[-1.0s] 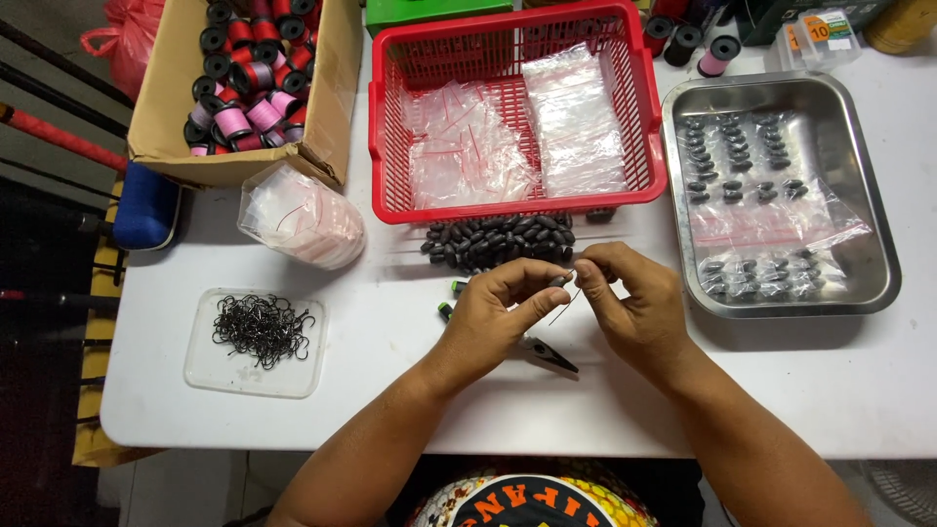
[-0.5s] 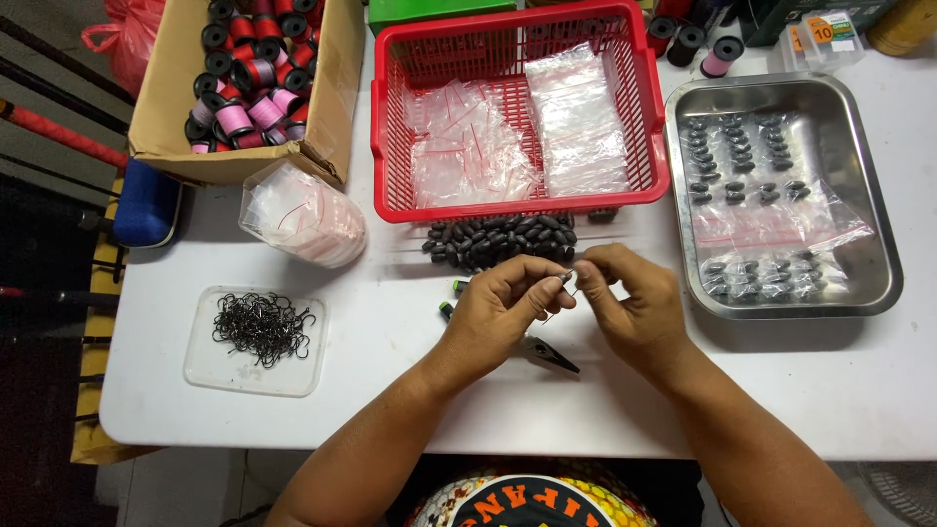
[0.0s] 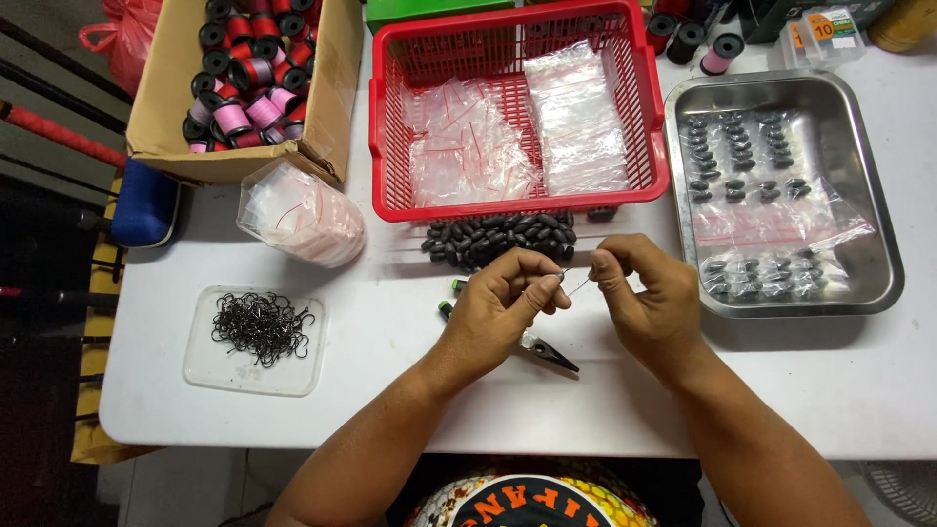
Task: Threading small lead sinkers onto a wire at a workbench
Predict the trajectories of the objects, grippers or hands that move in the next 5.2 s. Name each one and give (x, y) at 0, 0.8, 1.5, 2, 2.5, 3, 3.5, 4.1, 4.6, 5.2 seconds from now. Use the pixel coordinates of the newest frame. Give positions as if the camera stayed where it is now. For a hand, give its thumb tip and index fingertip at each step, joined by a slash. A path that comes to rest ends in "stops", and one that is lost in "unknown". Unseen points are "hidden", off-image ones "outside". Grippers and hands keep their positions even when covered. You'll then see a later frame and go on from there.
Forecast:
thin bent wire: (578, 287) (578, 286) (589, 278) (629, 233) (636, 248) (617, 234) (609, 227) (633, 229) (626, 205) (617, 177)
small dark oval lead sinker: (559, 275) (558, 275) (554, 277) (531, 257) (533, 259) (541, 265) (559, 284) (540, 272) (542, 275) (547, 285)
left hand: (558, 277)/(565, 271) (553, 272)/(574, 281) (553, 274)/(564, 272) (527, 261)/(536, 253) (530, 261)/(536, 254) (545, 270)/(539, 258) (573, 289)/(567, 276) (554, 276)/(553, 261) (550, 283)/(550, 269) (560, 285)/(561, 270)
right hand: (598, 249)/(592, 260) (589, 250)/(585, 262) (619, 244)/(614, 256) (690, 225)/(679, 231) (683, 217)/(671, 222) (646, 233)/(633, 226) (628, 242)/(621, 235) (666, 229)/(657, 215) (695, 131)/(692, 142) (637, 155)/(633, 162)

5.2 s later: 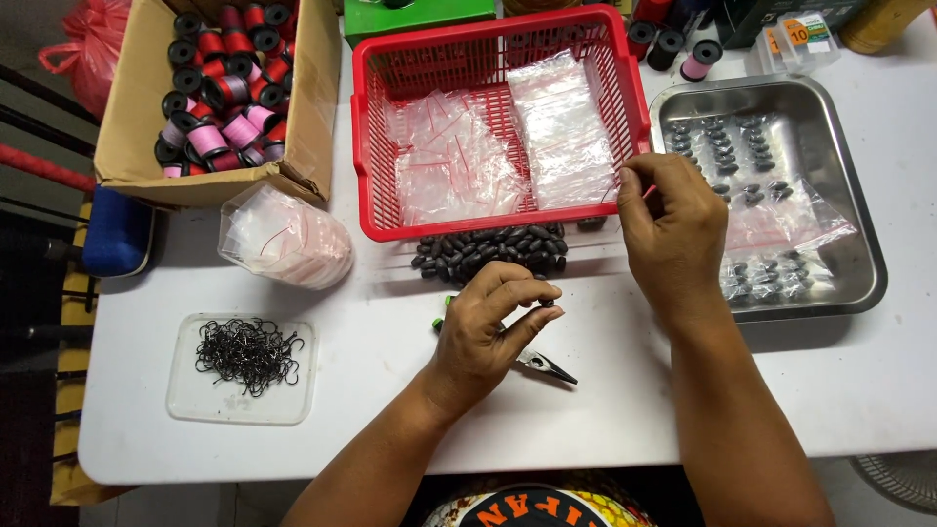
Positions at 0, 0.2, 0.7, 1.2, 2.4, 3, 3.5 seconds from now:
small dark oval lead sinker: (546, 303) (548, 303) (546, 303) (547, 303) (501, 262) (511, 268) (514, 265)
left hand: (558, 303)/(559, 287) (557, 304)/(561, 288) (557, 305)/(560, 286) (558, 306)/(561, 287) (500, 265)/(502, 249) (509, 273)/(500, 261) (512, 275)/(510, 253)
right hand: (628, 167)/(624, 173) (625, 169)/(620, 176) (621, 171)/(619, 180) (621, 172)/(619, 189) (562, 240)/(561, 243) (522, 273)/(522, 277) (520, 278)/(517, 268)

